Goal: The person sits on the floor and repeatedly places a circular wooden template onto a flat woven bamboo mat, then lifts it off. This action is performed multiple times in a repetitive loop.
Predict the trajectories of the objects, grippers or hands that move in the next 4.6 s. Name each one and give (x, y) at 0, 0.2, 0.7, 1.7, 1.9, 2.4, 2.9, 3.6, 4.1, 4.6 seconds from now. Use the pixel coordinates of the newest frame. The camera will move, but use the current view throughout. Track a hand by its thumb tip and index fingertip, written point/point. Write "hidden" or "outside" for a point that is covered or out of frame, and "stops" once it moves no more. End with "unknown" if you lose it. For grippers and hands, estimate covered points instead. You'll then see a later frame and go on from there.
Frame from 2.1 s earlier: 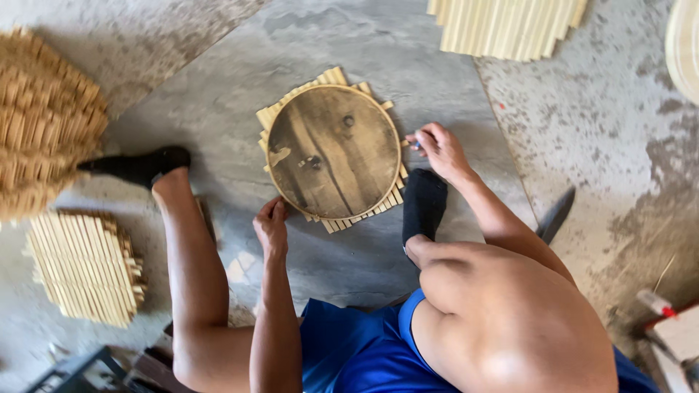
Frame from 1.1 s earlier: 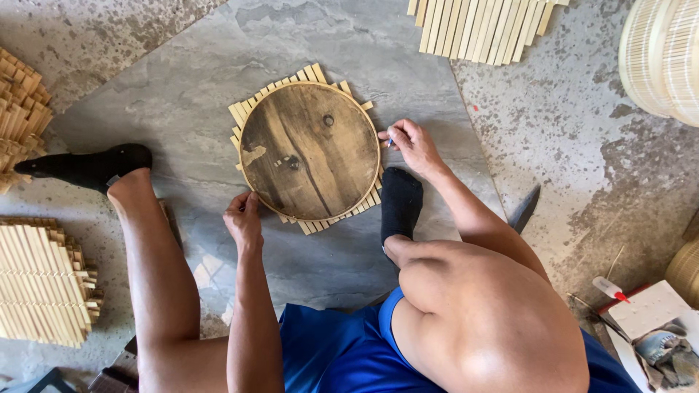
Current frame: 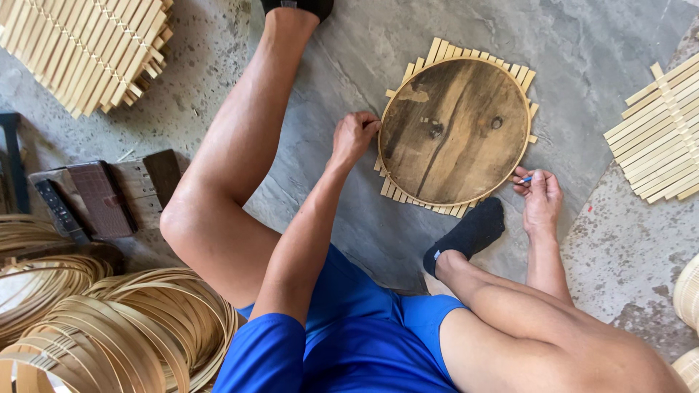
small blue pen: (525, 179) (527, 180) (529, 178) (527, 177) (527, 176) (517, 178) (517, 182) hidden hidden (514, 214)
left hand: (379, 124)/(378, 122) (381, 124)/(379, 123) (380, 124)/(380, 122) (380, 119)/(380, 116) (381, 117)/(380, 115) (384, 118)/(382, 116) (404, 124)/(399, 107) (456, 168)/(477, 118) (454, 168)/(473, 117) (454, 164)/(468, 113)
right hand: (539, 172)/(530, 174) (542, 172)/(533, 173) (543, 171)/(534, 173) (540, 170)/(531, 172) (540, 171)/(530, 172) (532, 172)/(521, 171) (535, 172)/(525, 172) (461, 207)/(470, 200) (465, 201)/(473, 198) (524, 200)/(521, 196)

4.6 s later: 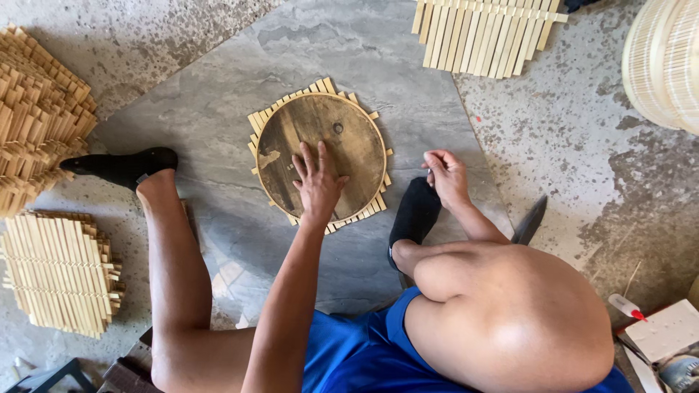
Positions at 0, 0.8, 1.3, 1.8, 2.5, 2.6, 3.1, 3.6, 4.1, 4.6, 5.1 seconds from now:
round wooden template: (321, 157) (325, 156) (325, 156) (325, 156) (326, 158) (325, 159) (322, 158) (321, 157) (322, 157) (327, 148) (327, 143)
small blue pen: (429, 171) (423, 141) (424, 135) (410, 134) (407, 134) (406, 135) (406, 131) (404, 130) (401, 132) (403, 127) (410, 127)
left hand: (347, 178)/(319, 141) (259, 229)/(263, 232) (261, 229)/(265, 232) (265, 207)/(268, 207) (274, 189)/(274, 189) (274, 190)/(274, 189) (270, 192)/(272, 190) (270, 194)/(270, 191) (268, 192)/(268, 189) (274, 189)/(274, 187) (275, 190)/(274, 186)
right hand: (426, 156)/(423, 154) (432, 141)/(425, 138) (433, 132)/(423, 135) (416, 129)/(410, 134) (410, 128)/(406, 132) (409, 127)/(406, 132) (408, 124)/(405, 130) (407, 123)/(403, 129) (407, 127)/(402, 132) (409, 120)/(403, 126) (416, 118)/(410, 125)

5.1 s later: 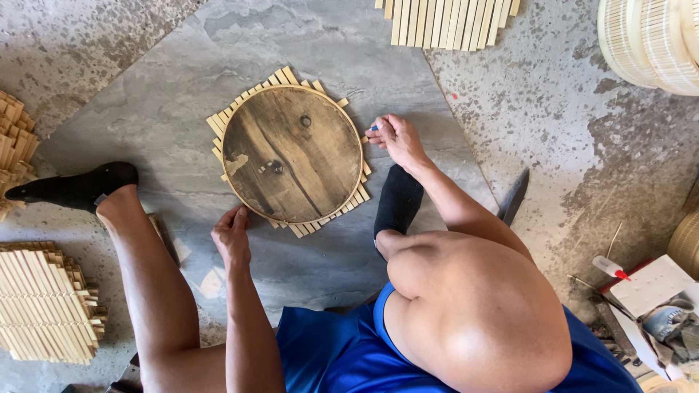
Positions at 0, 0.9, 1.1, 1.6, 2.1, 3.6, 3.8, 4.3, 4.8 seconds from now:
round wooden template: (292, 154) (269, 175) stops
small blue pen: (374, 129) (371, 124) (332, 133) (188, 188) hidden hidden hidden hidden hidden
left hand: (243, 209)/(242, 205) (225, 216)/(225, 208) (279, 194)/(255, 167) (284, 176)/(266, 148) (285, 178)/(267, 148) (304, 204)/(260, 160) (305, 202)/(256, 156) (308, 187)/(258, 140) (312, 189)/(262, 141)
right hand: (379, 119)/(374, 126) (374, 117)/(370, 120) (332, 129)/(331, 126) (189, 186)/(189, 182) (202, 163)/(208, 166) (317, 140)/(320, 134) (324, 148)/(326, 143) (341, 143)/(343, 137) (346, 139)/(348, 134)

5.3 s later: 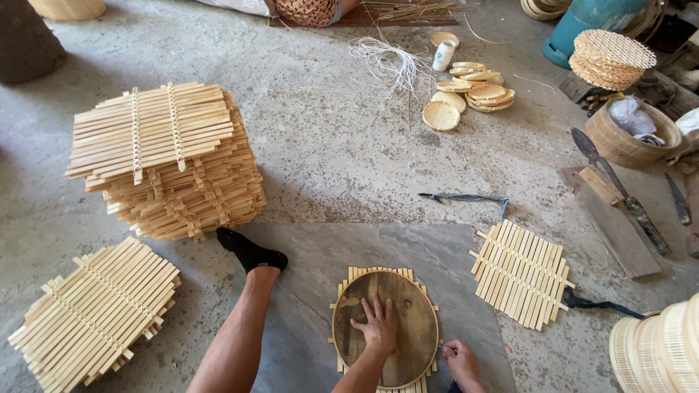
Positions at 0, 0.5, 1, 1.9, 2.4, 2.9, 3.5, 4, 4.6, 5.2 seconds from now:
round wooden template: (386, 329) (386, 329) (386, 329) (386, 329) (386, 329) (386, 329) (386, 329) (375, 348) (359, 295) (339, 250)
small blue pen: hidden hidden hidden (349, 358) hidden hidden (445, 317) (444, 337) (438, 329) (437, 350)
left hand: (399, 358)/(388, 299) (394, 328)/(389, 294) (398, 323)/(397, 296) (395, 320)/(394, 291) (394, 318)/(393, 290) (390, 321)/(390, 290) (393, 341)/(384, 288) (358, 349)/(346, 322) (312, 297)/(318, 300) (338, 336)/(331, 341)
right hand: (442, 339)/(444, 339) (367, 365)/(362, 354) (336, 350)/(335, 344) (343, 361)/(340, 353) (345, 369)/(340, 359) outside/(389, 392) (453, 326)/(449, 327) (442, 328)/(444, 334) (442, 321)/(436, 330) (436, 335)/(437, 347)

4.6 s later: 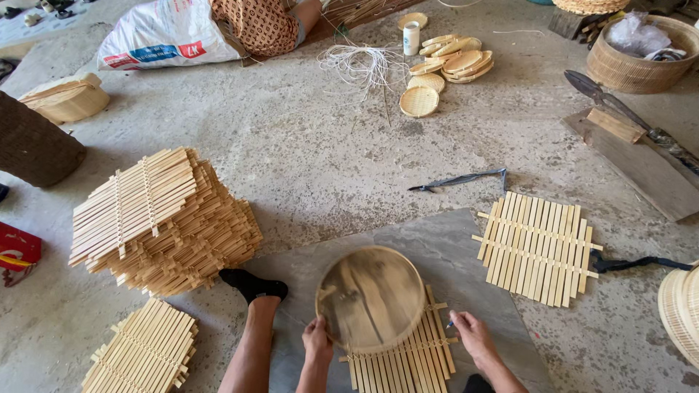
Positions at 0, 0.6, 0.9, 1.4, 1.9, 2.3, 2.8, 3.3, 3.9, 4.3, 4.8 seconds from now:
round wooden template: (370, 299) (349, 255) stops
woven bamboo slat mat: (402, 351) (398, 337) (411, 341) (342, 246) (151, 199) (83, 266) (158, 352) (149, 306) stops
woven bamboo slat mat: (537, 248) (537, 248) (537, 248) (537, 248) (537, 248) (537, 248) (537, 248) (537, 248) (537, 248) (545, 203) (412, 277)
small blue pen: (450, 323) (453, 345) (481, 336) (475, 353) (469, 370) (464, 383) (442, 366) (442, 355) (442, 343) (442, 335) (477, 314)
left hand: (320, 310)/(327, 311) (351, 342)/(349, 347) (353, 343)/(358, 349) (282, 296)/(288, 292) (158, 241)/(160, 245) (115, 314)/(117, 316) (171, 374)/(178, 371) (256, 276)/(266, 284) (482, 271)/(469, 264) (477, 233)/(474, 234) (351, 313)/(355, 309)
right hand: (452, 314)/(449, 324) (449, 330)/(455, 341) (482, 321)/(474, 331) (441, 324)/(442, 333) (418, 329)/(423, 337) (431, 345)/(436, 354) (426, 343)/(431, 352) (428, 349)/(430, 353) (441, 337)/(437, 333) (444, 333)/(443, 337) (487, 311)/(478, 311)

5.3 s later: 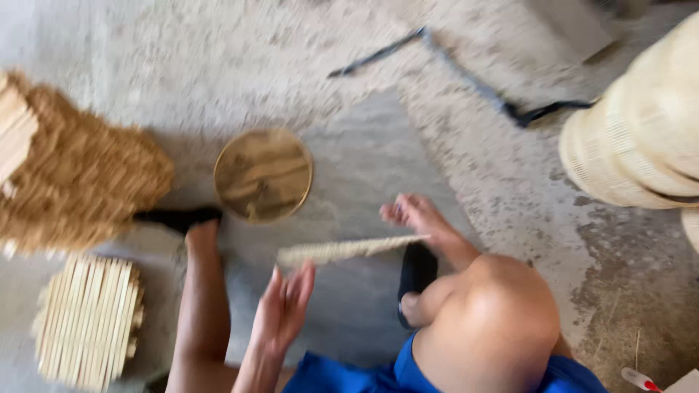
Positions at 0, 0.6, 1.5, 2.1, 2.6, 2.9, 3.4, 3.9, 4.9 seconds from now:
round wooden template: (263, 176) (263, 176) (280, 162) (269, 172) (351, 219) (356, 208) stops
woven bamboo slat mat: (349, 250) (388, 186) (355, 199) stops
small blue pen: hidden hidden hidden (393, 230) (415, 225) (413, 227) (417, 217) (414, 210) (413, 206)
left hand: (273, 272)/(296, 266) (344, 180)/(341, 171) (280, 209)/(283, 209) (245, 227)/(246, 226) (301, 236)/(303, 235) (299, 220)/(301, 216) (297, 239)/(300, 234) stops
right hand: (403, 194)/(397, 205) (432, 181)/(426, 178) (380, 257)/(382, 249) (394, 223)/(395, 228) (417, 213)/(413, 218) (414, 216)/(414, 221) (419, 207)/(418, 212) (415, 200)/(415, 205) (415, 195)/(412, 202)

